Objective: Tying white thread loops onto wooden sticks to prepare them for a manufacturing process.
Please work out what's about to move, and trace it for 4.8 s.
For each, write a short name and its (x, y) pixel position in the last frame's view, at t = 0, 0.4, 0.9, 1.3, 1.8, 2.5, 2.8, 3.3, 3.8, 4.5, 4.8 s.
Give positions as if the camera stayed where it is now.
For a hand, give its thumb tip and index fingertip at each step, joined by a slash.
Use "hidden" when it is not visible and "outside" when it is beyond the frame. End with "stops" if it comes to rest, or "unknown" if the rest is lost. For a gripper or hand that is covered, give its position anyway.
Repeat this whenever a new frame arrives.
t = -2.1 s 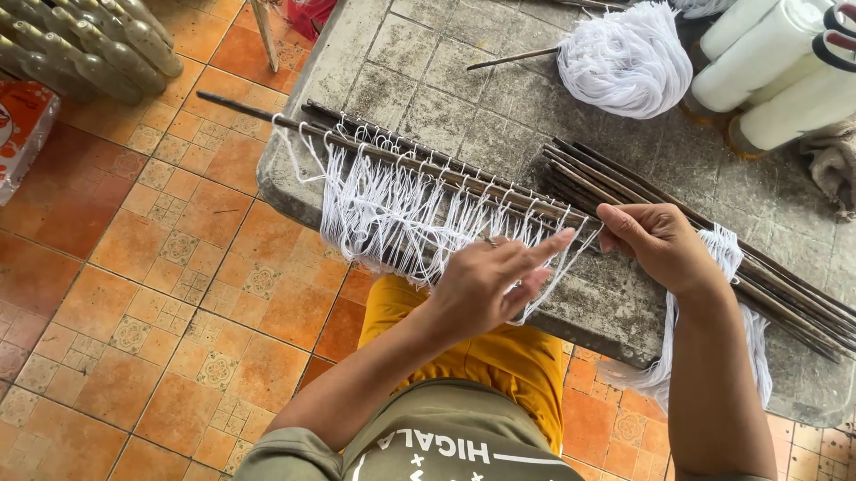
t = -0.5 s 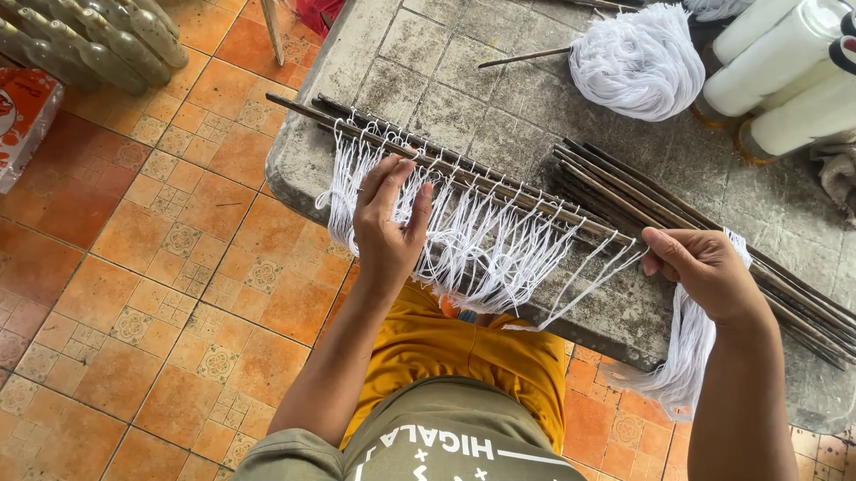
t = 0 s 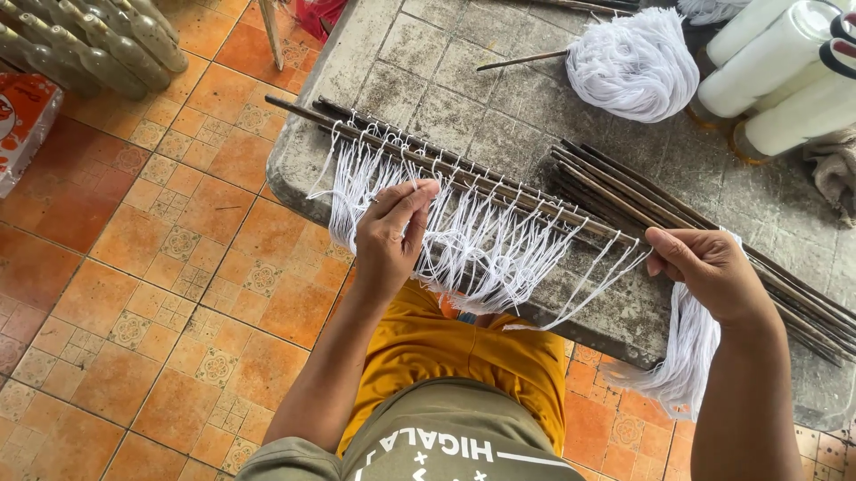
dark wooden stick with white thread loops: (461, 174) (447, 172) (481, 270) (464, 264) (412, 330) (470, 226) (476, 179) (473, 170) (466, 169) stops
left hand: (425, 202)/(434, 182) (405, 249)/(411, 239) (173, 296)/(161, 294) (431, 350)/(446, 288) (345, 468)/(366, 450) (380, 195)/(393, 183) (402, 145)/(405, 142) (406, 142)/(412, 136) (502, 163)/(528, 157) (676, 237)/(688, 214) (681, 230)/(687, 219)
right hand: (653, 234)/(643, 260) (684, 262)/(670, 296) (754, 356)/(739, 407) (751, 353)/(736, 406) (789, 445)/(796, 435) (623, 270)/(618, 278) (606, 223)/(611, 218) (602, 217)/(606, 216) (677, 243)/(676, 231) (769, 284)/(801, 271) (761, 290)/(798, 273)

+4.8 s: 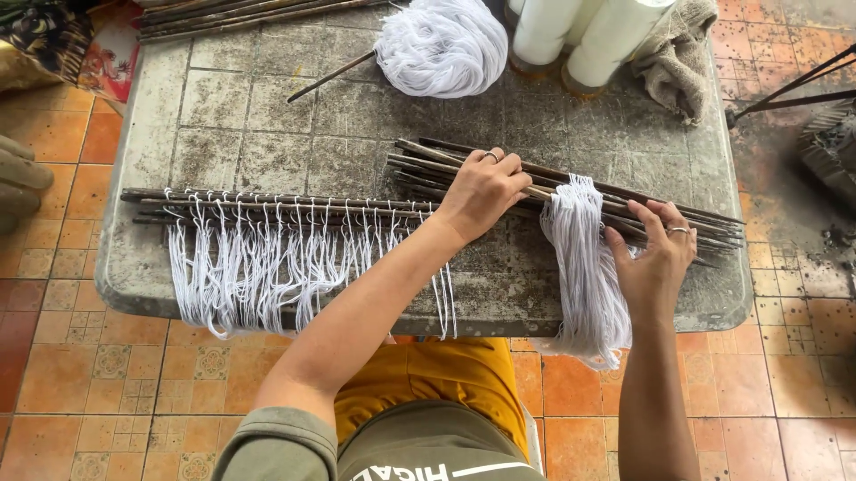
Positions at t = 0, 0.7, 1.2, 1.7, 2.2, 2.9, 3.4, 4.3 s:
brown wooden stick with white thread loops: (567, 202) (562, 213) (518, 236) (336, 294) (196, 320) (119, 267) (10, 260) (130, 246)
left hand: (520, 198)/(517, 188) (521, 189)/(524, 180) (517, 244)/(506, 239) (368, 319)/(360, 312) (169, 339)/(156, 326) (339, 363)/(358, 343) (300, 387)/(281, 334) (388, 334)/(387, 322)
right hand: (607, 232)/(630, 206) (612, 226)/(616, 209) (648, 285)/(647, 264) (535, 278)/(514, 272) (472, 358)/(442, 313) (330, 336)/(336, 322) (336, 330)/(336, 321) (418, 324)/(408, 310)

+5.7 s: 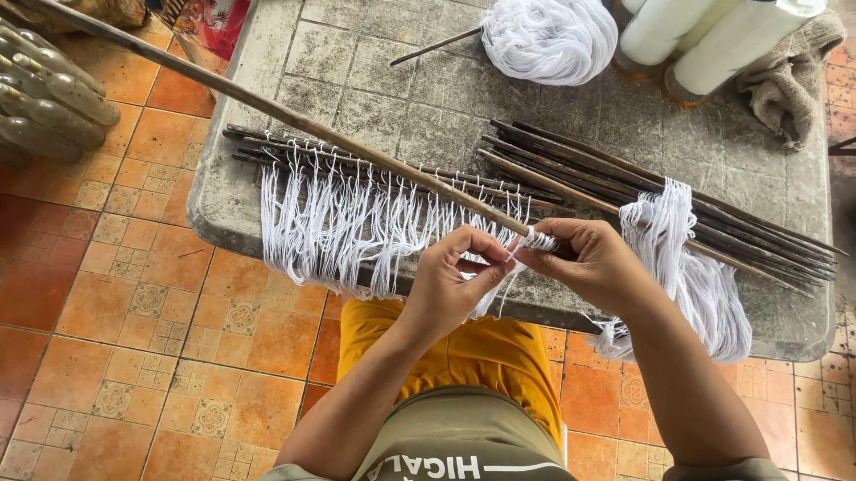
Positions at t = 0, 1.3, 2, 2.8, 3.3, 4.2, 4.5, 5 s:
brown wooden stick with white thread loops: (314, 130) (412, 198) (444, 200) (448, 211) (453, 201) (362, 133) (337, 112) (339, 187)
left hand: (510, 265)/(506, 259) (364, 218)/(388, 230) (355, 214)/(357, 202) (257, 201)/(269, 158) (283, 212)/(281, 172) (517, 315)/(511, 287) (533, 273)/(533, 258) (474, 253)/(479, 250)
right hand: (521, 255)/(518, 248) (569, 271)/(565, 271) (600, 276)/(596, 271) (611, 279)/(604, 280) (616, 280)/(609, 275) (540, 249)/(532, 241) (540, 253)/(526, 234) (526, 270)/(533, 274)

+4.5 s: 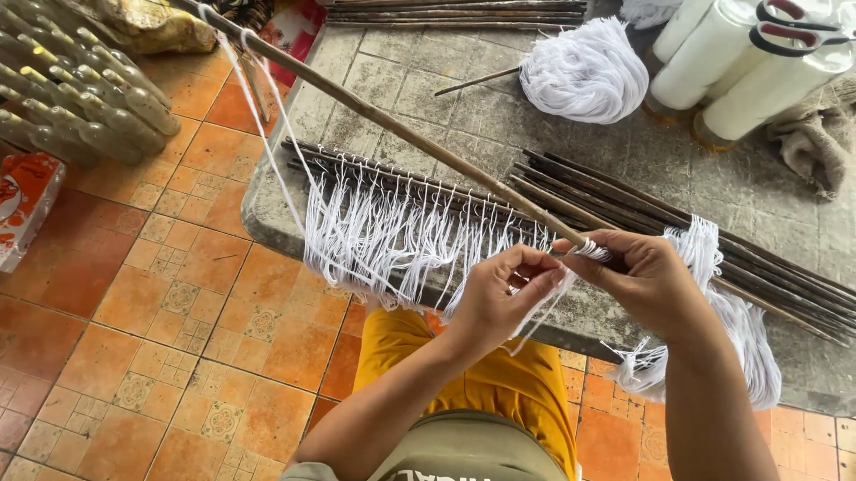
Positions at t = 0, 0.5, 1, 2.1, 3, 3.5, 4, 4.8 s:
brown wooden stick with white thread loops: (395, 128) (386, 195) (386, 167) (451, 209) (443, 214) (439, 180) (406, 164) (435, 203)
left hand: (560, 282)/(560, 270) (505, 261)/(511, 258) (538, 281)/(547, 288) (320, 191)/(331, 176) (346, 196)/(365, 199) (445, 249)/(443, 235) (541, 286)/(547, 272) (347, 200)/(344, 192)
right hand: (568, 266)/(554, 248) (552, 285)/(559, 289) (554, 277)/(550, 256) (595, 297)/(592, 301) (595, 300)/(598, 311) (589, 290)/(590, 288) (565, 279)/(561, 273) (579, 292)/(580, 293)

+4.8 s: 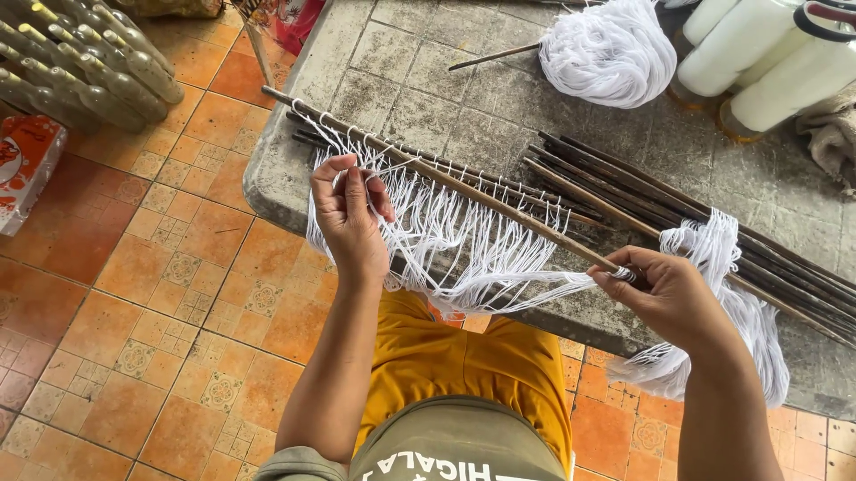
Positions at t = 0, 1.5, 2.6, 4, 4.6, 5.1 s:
brown wooden stick with white thread loops: (448, 182) (461, 162) (443, 167) (435, 154) (413, 136) (404, 166)
left hand: (357, 174)/(354, 165) (418, 163)/(409, 132) (372, 171)/(389, 161) (422, 190)/(391, 162) (543, 253)/(545, 254) (489, 223)/(498, 228)
right hand: (594, 282)/(594, 283) (605, 267)/(617, 271) (586, 266)/(587, 269) (579, 261)/(583, 265) (562, 252)/(560, 245) (560, 262)/(558, 256)

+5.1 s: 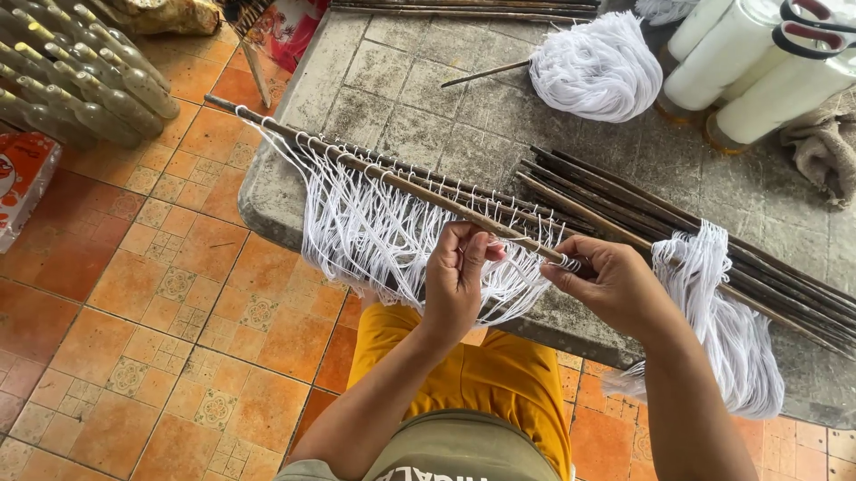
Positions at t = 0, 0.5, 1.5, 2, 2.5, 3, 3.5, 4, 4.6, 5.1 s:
brown wooden stick with white thread loops: (396, 183) (403, 178) (413, 175) (411, 193) (410, 190) (409, 197) (439, 134) (388, 174) (395, 187) (404, 187)
left hand: (480, 239)/(489, 243) (529, 271)/(523, 276) (481, 245)/(528, 259) (421, 225)/(446, 216) (463, 252)/(465, 241) (448, 226)/(465, 211) (435, 322)/(444, 338) (485, 387)/(457, 396) (531, 302)/(529, 293) (451, 243)/(454, 245)
right hand: (551, 276)/(550, 271) (555, 271)/(556, 275) (551, 267)/(553, 273) (557, 279)/(560, 286) (558, 279)/(558, 281) (564, 287)/(563, 291) (625, 264)/(622, 257) (567, 279)/(567, 274) (551, 290)/(555, 288) (560, 287)/(560, 276)

